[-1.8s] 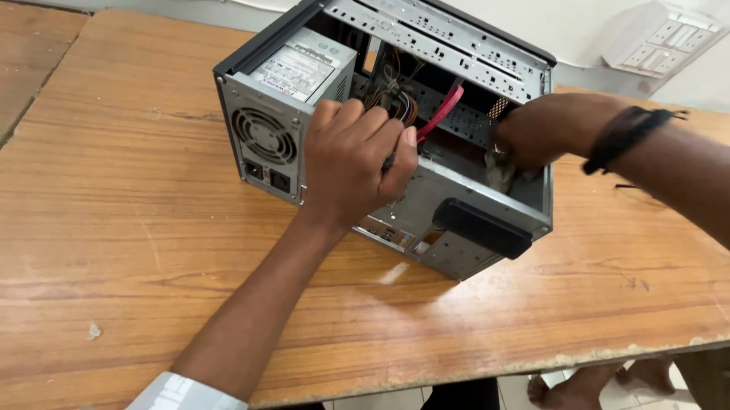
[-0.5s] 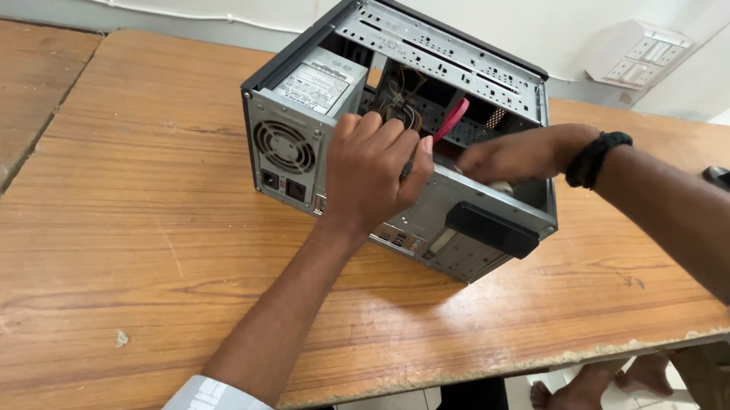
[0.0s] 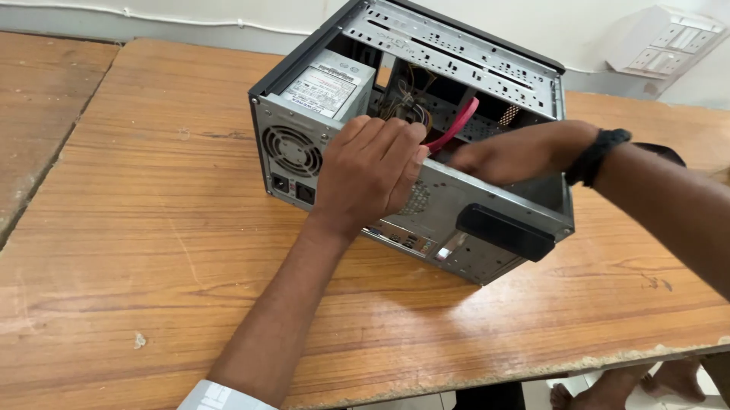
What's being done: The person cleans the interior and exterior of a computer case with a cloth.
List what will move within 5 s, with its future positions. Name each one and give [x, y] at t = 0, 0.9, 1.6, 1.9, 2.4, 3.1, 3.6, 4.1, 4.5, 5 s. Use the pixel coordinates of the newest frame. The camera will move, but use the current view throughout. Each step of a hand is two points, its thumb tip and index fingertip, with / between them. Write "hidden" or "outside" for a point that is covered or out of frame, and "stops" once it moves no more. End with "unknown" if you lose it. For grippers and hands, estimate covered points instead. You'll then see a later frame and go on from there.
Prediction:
pale green cloth: hidden hidden [438, 155] [429, 151] [435, 140] hidden hidden [399, 120] [397, 97] [388, 107]
open computer case: [416, 142] [417, 142] [421, 144] [420, 162] [459, 143] [459, 143] [459, 143] [459, 143] [459, 143] [427, 150]
bundle of multicoloured wires: [408, 108] [408, 108] [413, 98] [414, 101] [461, 108] [481, 85] [482, 109] [478, 110] [447, 114] [431, 124]
left hand: [422, 144]/[415, 133] [388, 134]/[394, 105] [398, 127]/[389, 125] [428, 135]/[385, 125] [449, 121]/[416, 136] [367, 145]/[354, 145] [419, 126]/[408, 121] [406, 105]/[403, 100] [393, 101]/[395, 78] [380, 107]/[389, 87]
right hand: [466, 193]/[449, 198] [442, 201]/[429, 196] [410, 118]/[409, 144] [445, 74]/[403, 118] [471, 61]/[439, 106] [476, 42]/[467, 75] [468, 54]/[467, 85] [477, 51]/[471, 82] [456, 76]/[457, 80] [444, 114]/[439, 67]

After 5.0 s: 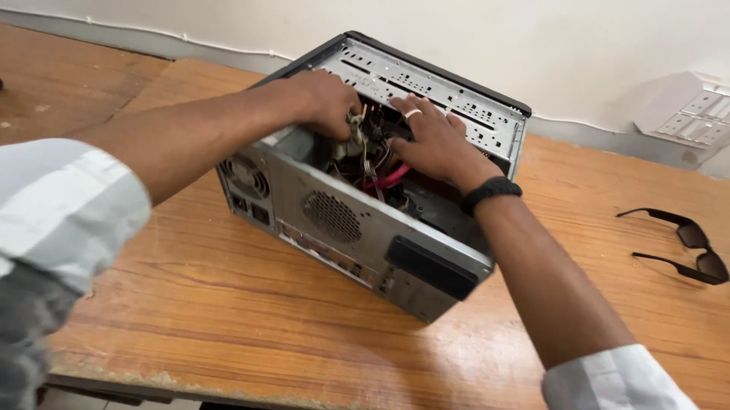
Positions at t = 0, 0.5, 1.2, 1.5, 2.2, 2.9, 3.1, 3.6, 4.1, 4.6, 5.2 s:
pale green cloth: [350, 134] [344, 126] [332, 112] [322, 138] [351, 127] [345, 137] [305, 107] [399, 89] [389, 77] [396, 81] [440, 91]
bundle of multicoloured wires: [372, 148] [372, 148] [372, 148] [372, 148] [371, 162] [370, 163] [357, 159] stops
left hand: [338, 134]/[355, 117] [332, 168]/[338, 150] [324, 122]/[333, 110] [301, 138]/[330, 131] [356, 119]/[367, 116] [333, 133]/[346, 126] [293, 106]/[301, 96] [398, 113]/[415, 89] [343, 89]/[344, 82] [341, 84]/[344, 69] [326, 78]/[333, 63]
right hand: [392, 144]/[394, 101] [391, 138]/[383, 95] [397, 138]/[388, 96] [395, 140]/[388, 100] [363, 159]/[373, 167] [379, 162]/[395, 177] [377, 173]/[399, 176] [393, 107]/[404, 104] [387, 114]/[391, 85] [387, 83]/[413, 51] [448, 112]/[438, 109]

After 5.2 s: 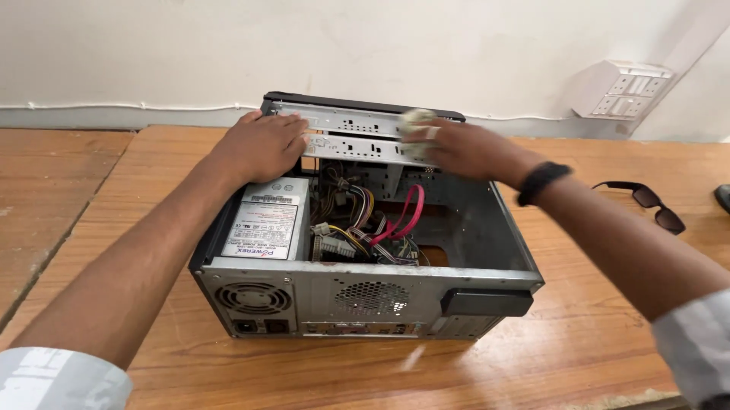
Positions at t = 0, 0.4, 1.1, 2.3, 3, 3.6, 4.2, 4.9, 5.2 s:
pale green cloth: [416, 131] [406, 129] [445, 131] [412, 136] [321, 130] [354, 138] [293, 115] [335, 143] [448, 174]
left hand: [303, 140]/[304, 122] [301, 141]/[304, 125] [303, 139]/[300, 125] [291, 140]/[290, 122] [291, 137]/[291, 106] [298, 113]/[292, 126] [258, 80]/[260, 71] [284, 88]/[300, 126] [304, 113]/[299, 126]
right hand: [429, 150]/[417, 146] [414, 152]/[390, 135] [460, 156]/[435, 136] [428, 162]/[401, 149] [331, 153]/[298, 124] [368, 163]/[337, 154] [297, 133]/[278, 123] [345, 166]/[318, 153] [447, 180]/[419, 160]

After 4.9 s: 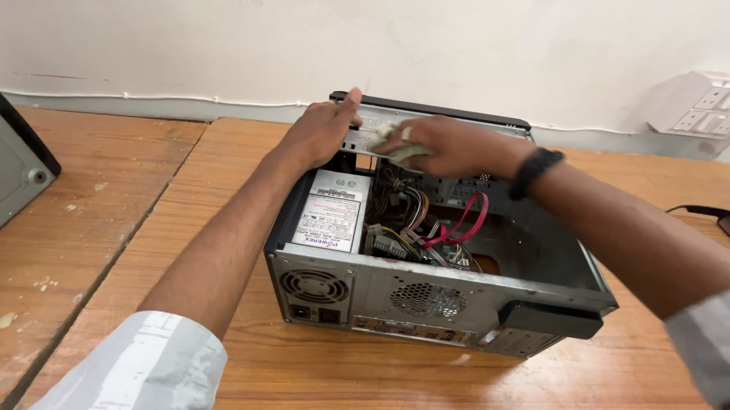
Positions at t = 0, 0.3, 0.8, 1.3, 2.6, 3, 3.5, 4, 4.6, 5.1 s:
pale green cloth: [396, 145] [510, 183] [410, 165] [421, 171] [497, 183] [448, 147] [443, 146] [443, 163] [447, 170] [489, 179]
open computer case: [431, 228] [426, 228] [418, 229] [426, 228] [415, 233] [404, 232] [407, 236] [394, 247] [395, 243] [387, 232]
left hand: [352, 89]/[359, 126] [368, 114]/[359, 126] [369, 113]/[357, 129] [372, 112]/[338, 152] [383, 158]/[379, 128] [390, 150]/[384, 123] [403, 150]/[398, 125] [403, 146]/[388, 133] [408, 146]/[398, 110] [408, 147]/[397, 110]
right hand: [403, 168]/[377, 154] [509, 190]/[479, 167] [405, 181]/[383, 154] [421, 176]/[404, 161] [489, 166]/[473, 139] [450, 131]/[451, 111] [448, 131]/[455, 118] [458, 148]/[474, 140] [457, 150]/[466, 135] [499, 191]/[463, 166]

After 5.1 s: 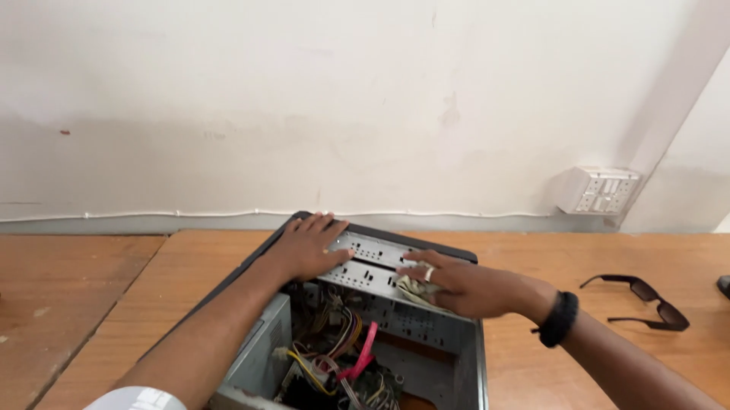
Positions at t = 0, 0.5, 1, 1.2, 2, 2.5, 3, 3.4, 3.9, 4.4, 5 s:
pale green cloth: [417, 286] [371, 264] [388, 285] [358, 266] [368, 271] [385, 277] [418, 292] [372, 272] [407, 285] [402, 286] [377, 279]
right hand: [427, 297]/[394, 273] [386, 274]/[363, 244] [407, 297]/[381, 284] [383, 272]/[358, 260] [397, 276]/[382, 274] [407, 286]/[383, 279] [432, 300]/[408, 294] [394, 273]/[367, 272] [423, 290]/[399, 290] [417, 295]/[399, 292] [392, 283]/[374, 278]

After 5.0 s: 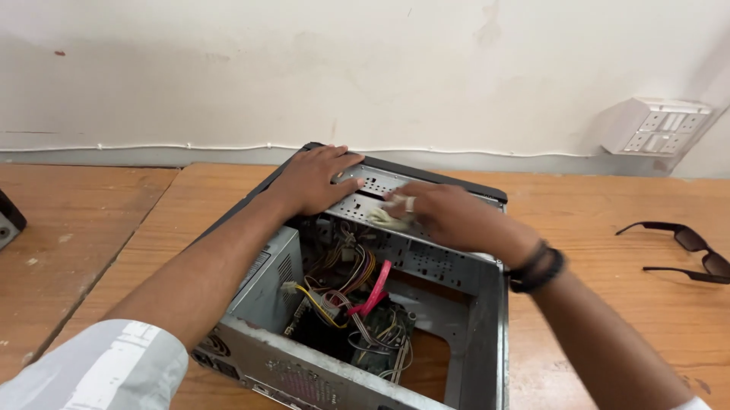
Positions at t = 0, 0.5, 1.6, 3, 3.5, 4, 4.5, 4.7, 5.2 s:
pale green cloth: [390, 216] [459, 212] [415, 202] [371, 175] [419, 197] [448, 213] [416, 202] [438, 204] [454, 229]
open computer case: [356, 287] [355, 288] [359, 288] [348, 291] [347, 290] [338, 288] [340, 289] [341, 289] [328, 298]
left hand: [359, 183]/[359, 157] [357, 185]/[359, 157] [363, 184]/[363, 161] [341, 186]/[337, 180] [388, 206]/[416, 197] [423, 223]/[438, 219] [398, 210]/[411, 203] [399, 217]/[418, 209] [430, 243]/[447, 235]
right hand: [407, 220]/[388, 215] [492, 213]/[450, 201] [427, 211]/[413, 151] [462, 184]/[462, 188] [462, 183]/[464, 188] [471, 185]/[479, 192] [464, 181]/[467, 188] [477, 187]/[470, 181] [462, 187]/[477, 197]

